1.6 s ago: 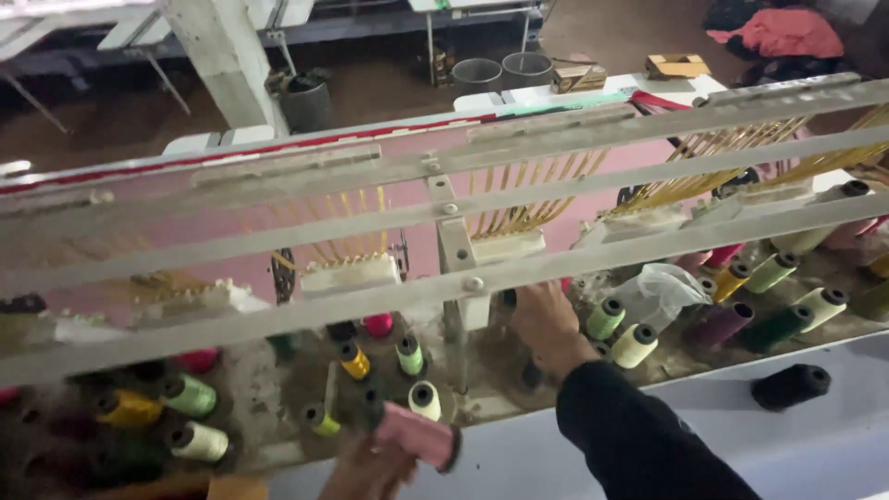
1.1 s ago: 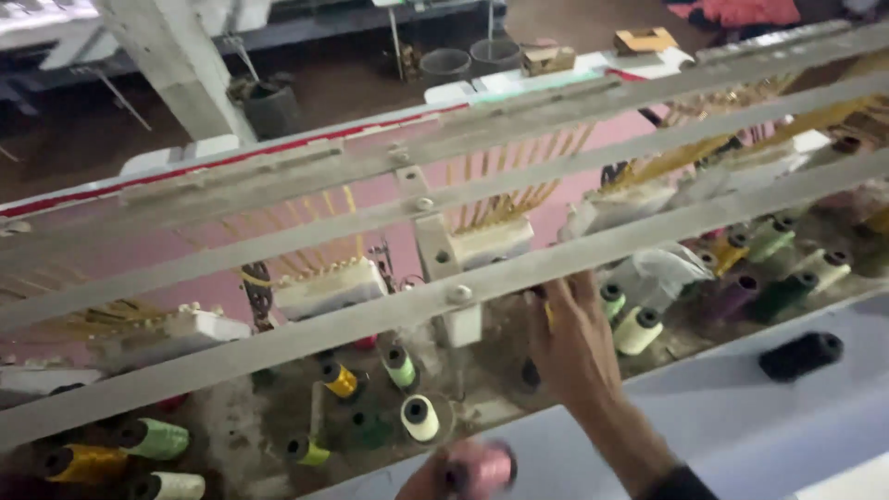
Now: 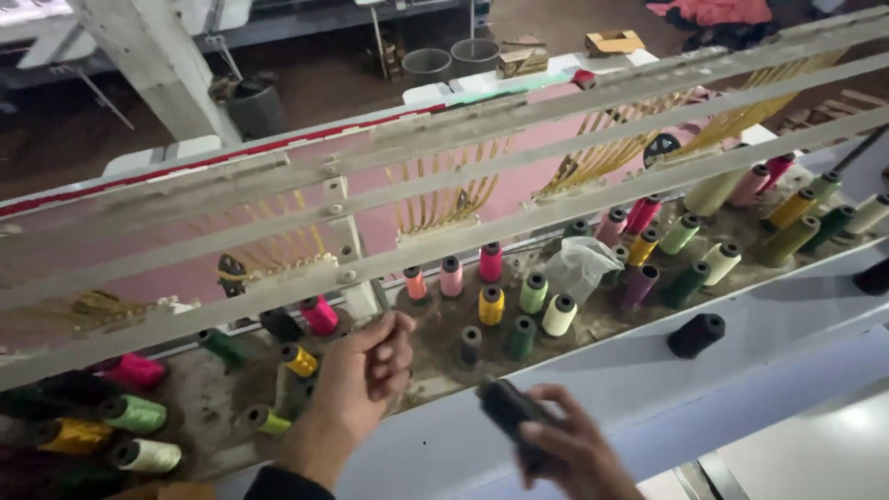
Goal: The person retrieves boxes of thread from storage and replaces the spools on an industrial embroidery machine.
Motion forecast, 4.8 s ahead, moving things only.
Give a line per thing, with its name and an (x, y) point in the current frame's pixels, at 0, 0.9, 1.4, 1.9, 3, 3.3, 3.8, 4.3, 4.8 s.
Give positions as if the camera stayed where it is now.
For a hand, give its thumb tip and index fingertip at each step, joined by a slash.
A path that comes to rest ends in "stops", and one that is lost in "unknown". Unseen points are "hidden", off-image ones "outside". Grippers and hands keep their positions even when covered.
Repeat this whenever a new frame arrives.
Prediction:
black thread spool: (517, 417) (431, 294) (501, 343) (573, 482) outside outside (549, 479) (558, 391) (545, 400)
left hand: (393, 316)/(407, 325) (438, 344)/(437, 328) (410, 315)/(422, 312) (353, 373)/(370, 384) (441, 309)/(453, 313) (454, 315)/(439, 292) (509, 440)/(494, 452) (475, 466)/(480, 417) outside
right hand: (528, 425)/(532, 400) (403, 301)/(436, 271) (523, 333)/(526, 322) (534, 471)/(508, 433) outside outside (508, 493)/(527, 473) (532, 393)/(554, 378) (455, 440)/(464, 422)

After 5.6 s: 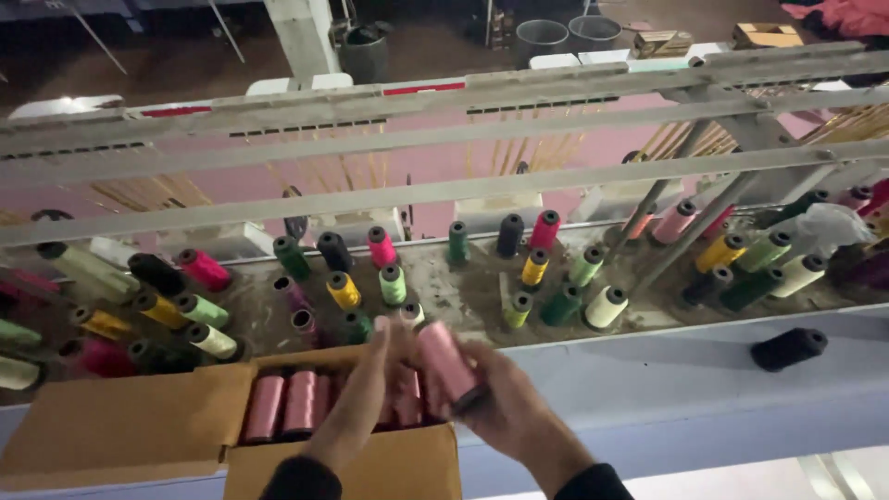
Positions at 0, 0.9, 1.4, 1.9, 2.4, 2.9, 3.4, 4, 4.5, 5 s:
pink thread spool: (449, 364) (435, 382) (454, 351) (473, 367) (463, 309) (468, 316) (436, 317) (522, 321) (465, 343) (440, 313)
left hand: (388, 326)/(427, 360) (450, 365)/(449, 384) (445, 341)/(462, 341) (466, 349)/(479, 355) (449, 309)/(452, 310) (453, 304)/(467, 320) (420, 292)/(440, 326) (468, 334)/(478, 359) (475, 321)/(476, 340) (437, 281)/(446, 319)
right hand: (459, 342)/(431, 347) (450, 417)/(455, 410) (500, 391)/(495, 370) (509, 379)/(497, 378) (529, 391)/(521, 395) (494, 372)/(482, 324) (518, 353)/(504, 334) (526, 323)/(498, 307) (473, 357)/(475, 322) (518, 296)/(498, 280)

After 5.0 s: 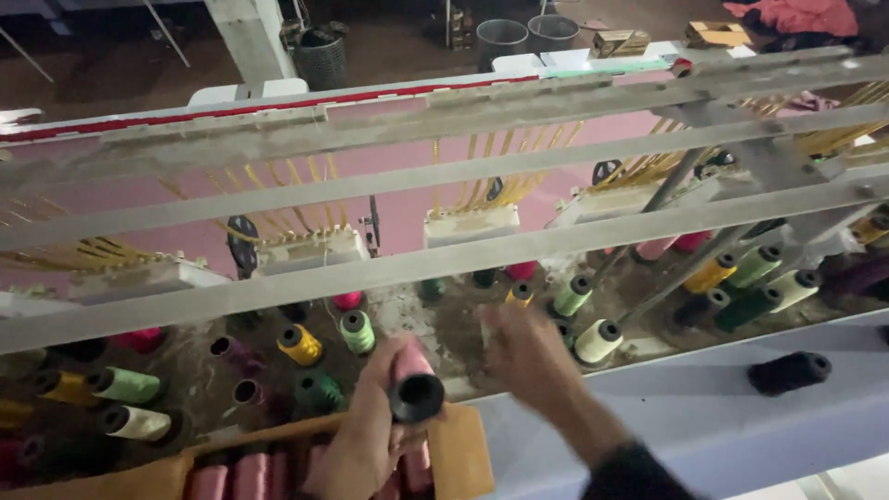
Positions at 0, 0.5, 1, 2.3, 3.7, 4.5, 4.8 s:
pink thread spool: (413, 381) (436, 358) (462, 249) (488, 252) (495, 275) stops
black thread spool: (483, 278) (492, 252) (537, 373) (540, 413) (527, 452) (630, 379) (534, 300)
left hand: (407, 338)/(420, 383) (454, 361)/(448, 372) (469, 266)/(474, 278) (490, 263)/(469, 262) outside (404, 316)/(417, 336) (424, 310)/(443, 319)
right hand: (500, 339)/(476, 322) (496, 269)/(504, 244) (568, 359)/(571, 347) (543, 380)/(501, 386) (525, 415)/(478, 416) (643, 369)/(650, 357) (530, 319)/(557, 271)

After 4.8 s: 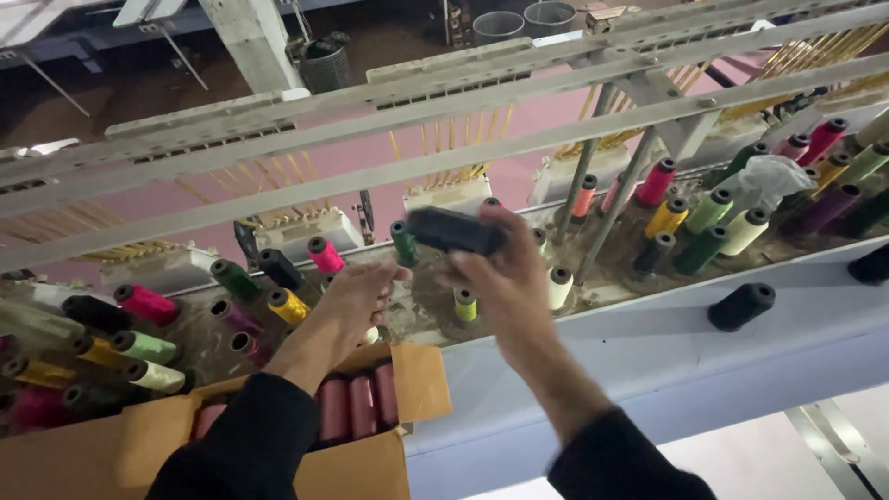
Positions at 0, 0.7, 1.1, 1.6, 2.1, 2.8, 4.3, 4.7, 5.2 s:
black thread spool: (456, 232) (430, 290) (515, 323) (582, 402) (604, 444) (564, 456) (597, 486) (558, 430) (586, 348)
left hand: (389, 266)/(408, 274) (420, 255)/(435, 257) (382, 265)/(399, 267) (365, 272)/(383, 282) (410, 316)/(409, 335) (464, 261)/(462, 248) (542, 397)/(539, 417) (521, 392)/(520, 385) (545, 420)/(510, 371)
right hand: (457, 251)/(483, 211) (441, 310)/(421, 262) (540, 295)/(512, 297) (537, 380)/(517, 357) (545, 419)/(560, 432) (529, 457)/(546, 470) (551, 461)/(561, 479) (555, 424)/(540, 436) (571, 338)/(584, 325)

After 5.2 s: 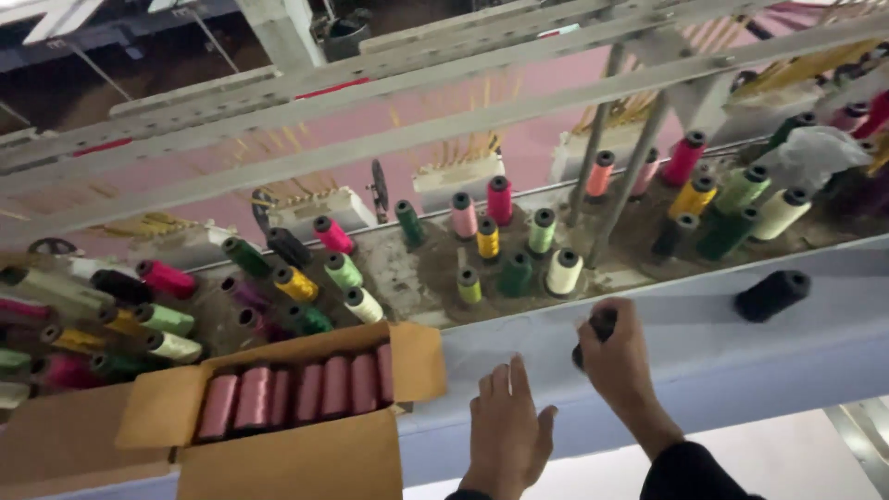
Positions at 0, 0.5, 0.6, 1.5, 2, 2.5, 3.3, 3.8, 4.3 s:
pink thread spool: hidden hidden hidden (35, 432) (64, 394) (78, 417) (52, 349) (144, 351) hidden
black thread spool: (289, 247) (289, 247) (289, 247) (289, 247) (289, 247) (289, 247) (289, 247) (310, 249) (207, 295)
cardboard box of pink spools: (294, 410) (290, 408) (287, 410) (120, 449) (62, 449) stops
left hand: (550, 407)/(515, 355) (294, 391)/(264, 350) (287, 410)/(241, 365) (77, 476)/(46, 422) outside/(70, 434) (53, 410)/(70, 427) (97, 333)/(94, 368) (176, 364)/(187, 361) (279, 272)/(283, 240)
right hand: (582, 324)/(596, 311) (437, 339)/(452, 361) (351, 368)/(356, 380) (65, 430)/(102, 411) (102, 372)/(101, 362) (110, 371)/(91, 395) (244, 441)/(255, 447) (308, 253)/(308, 246) (216, 319)/(231, 283)

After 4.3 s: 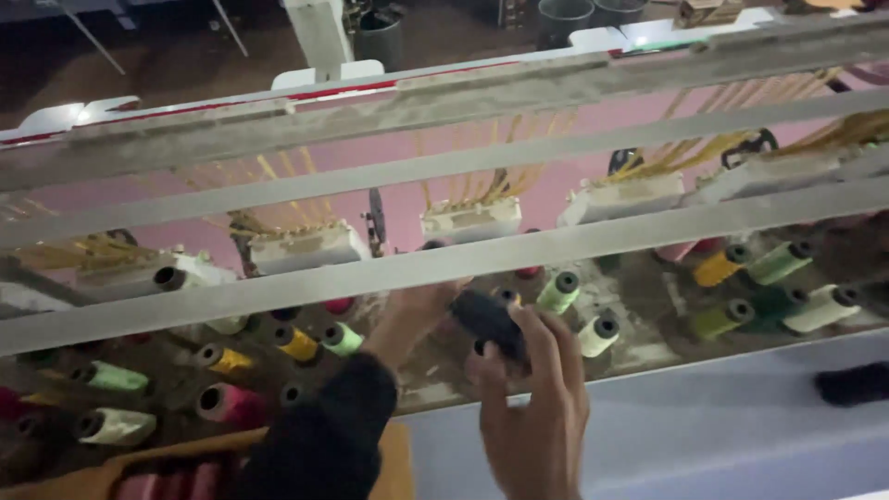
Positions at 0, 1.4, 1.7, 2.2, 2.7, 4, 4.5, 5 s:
black thread spool: (489, 324) (585, 408) (547, 435) (497, 322) (417, 281) (576, 483) outside (574, 492)
left hand: (443, 288)/(458, 253) (377, 294)/(396, 312) (346, 285)/(373, 305) (379, 287)/(395, 311) (412, 328)/(434, 319) (417, 356)/(395, 333) (507, 317)/(515, 315) (403, 279)/(417, 289)
right hand: (494, 354)/(513, 311) (609, 401)/(593, 377) (590, 402)/(571, 385) (484, 359)/(520, 302) (438, 301)/(450, 276) (543, 472)/(535, 480) outside (530, 484)/(568, 499)

